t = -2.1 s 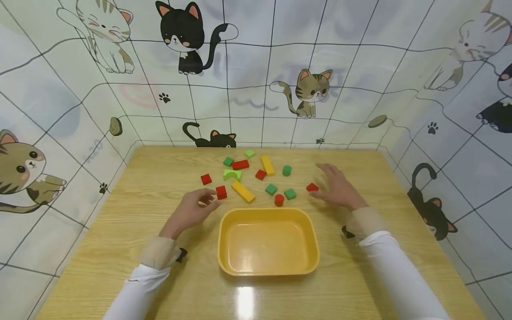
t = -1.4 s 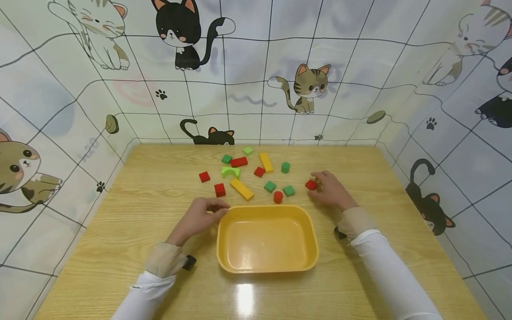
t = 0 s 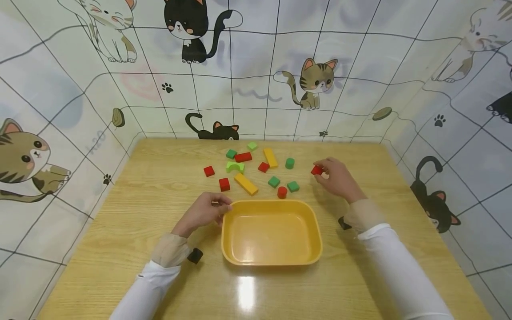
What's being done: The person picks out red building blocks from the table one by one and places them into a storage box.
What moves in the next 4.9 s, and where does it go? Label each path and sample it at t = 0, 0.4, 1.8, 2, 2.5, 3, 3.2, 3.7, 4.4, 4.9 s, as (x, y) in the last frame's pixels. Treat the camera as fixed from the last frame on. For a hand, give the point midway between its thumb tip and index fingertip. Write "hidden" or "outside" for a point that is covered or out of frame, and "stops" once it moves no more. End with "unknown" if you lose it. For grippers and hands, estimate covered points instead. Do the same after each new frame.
small red square block: (317, 171) (299, 164) (242, 218) (243, 222) (242, 227) stops
right hand: (318, 171) (299, 166) (240, 221) (241, 225) (243, 230) (240, 232) (239, 232) (240, 230) (246, 199) (258, 172)

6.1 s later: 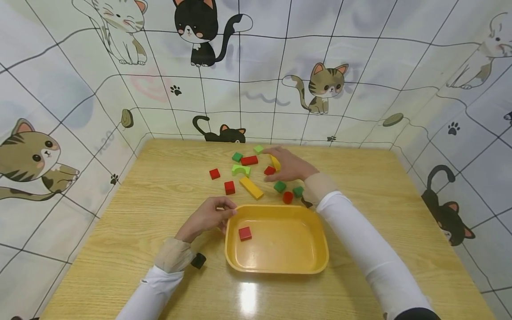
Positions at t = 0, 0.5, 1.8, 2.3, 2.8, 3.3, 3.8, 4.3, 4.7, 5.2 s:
small red square block: (270, 171) (270, 171) (268, 172) (272, 167) (277, 161) (276, 161) (267, 171) (260, 189) (261, 201) (260, 214)
right hand: (266, 166) (262, 171) (271, 176) (272, 172) (276, 165) (275, 166) (266, 177) (260, 195) (260, 207) (261, 220)

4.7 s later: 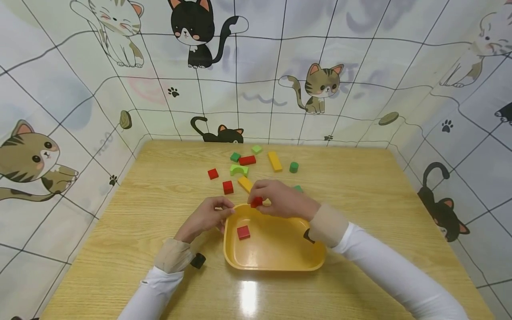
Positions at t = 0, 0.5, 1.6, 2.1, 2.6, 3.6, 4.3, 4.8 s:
small red square block: (257, 202) (257, 215) (258, 231) stops
right hand: (256, 208) (257, 221) (258, 236) (258, 238) (259, 237) (254, 224) (257, 184) (257, 157)

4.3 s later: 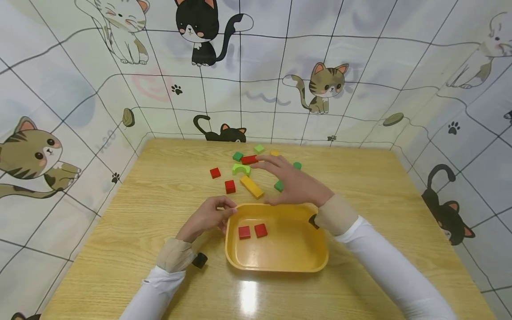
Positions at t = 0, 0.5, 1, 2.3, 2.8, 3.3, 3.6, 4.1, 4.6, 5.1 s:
long red rectangular block: (250, 160) (250, 160) (250, 160) (249, 160) (249, 161) (250, 162) (253, 159) (255, 148) (256, 146) (255, 159)
right hand: (260, 184) (261, 156) (257, 150) (250, 159) (254, 161) (256, 162) (259, 160) (260, 149) (261, 147) (259, 160)

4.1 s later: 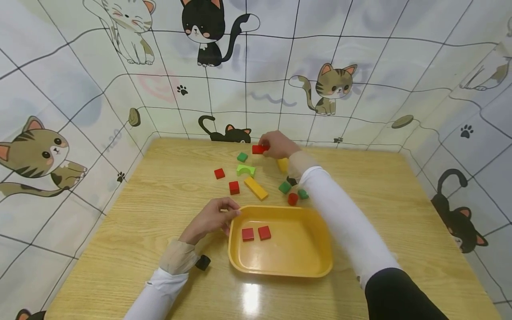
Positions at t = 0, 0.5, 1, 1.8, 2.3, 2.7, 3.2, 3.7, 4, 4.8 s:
long red rectangular block: (260, 149) (261, 147) (260, 160) (251, 204) (253, 229) (253, 243) (255, 254) stops
right hand: (265, 150) (266, 148) (263, 162) (256, 206) (257, 231) (256, 245) (259, 254) (259, 257) (259, 258) (257, 245)

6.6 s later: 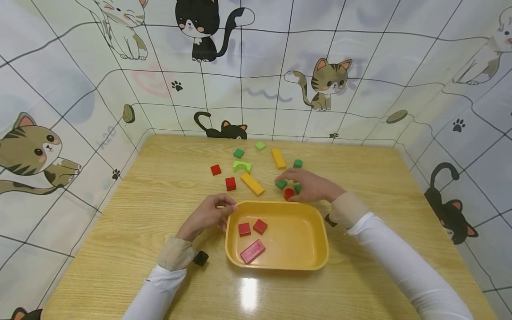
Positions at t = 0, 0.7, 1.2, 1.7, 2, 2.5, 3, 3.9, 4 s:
red cylinder block: (289, 194) (288, 193) (289, 192) (294, 182) (294, 180) (281, 195) (273, 217) (272, 238) (271, 239)
right hand: (286, 191) (288, 198) (290, 196) (294, 187) (294, 186) (281, 202) (272, 224) (272, 246) (271, 247)

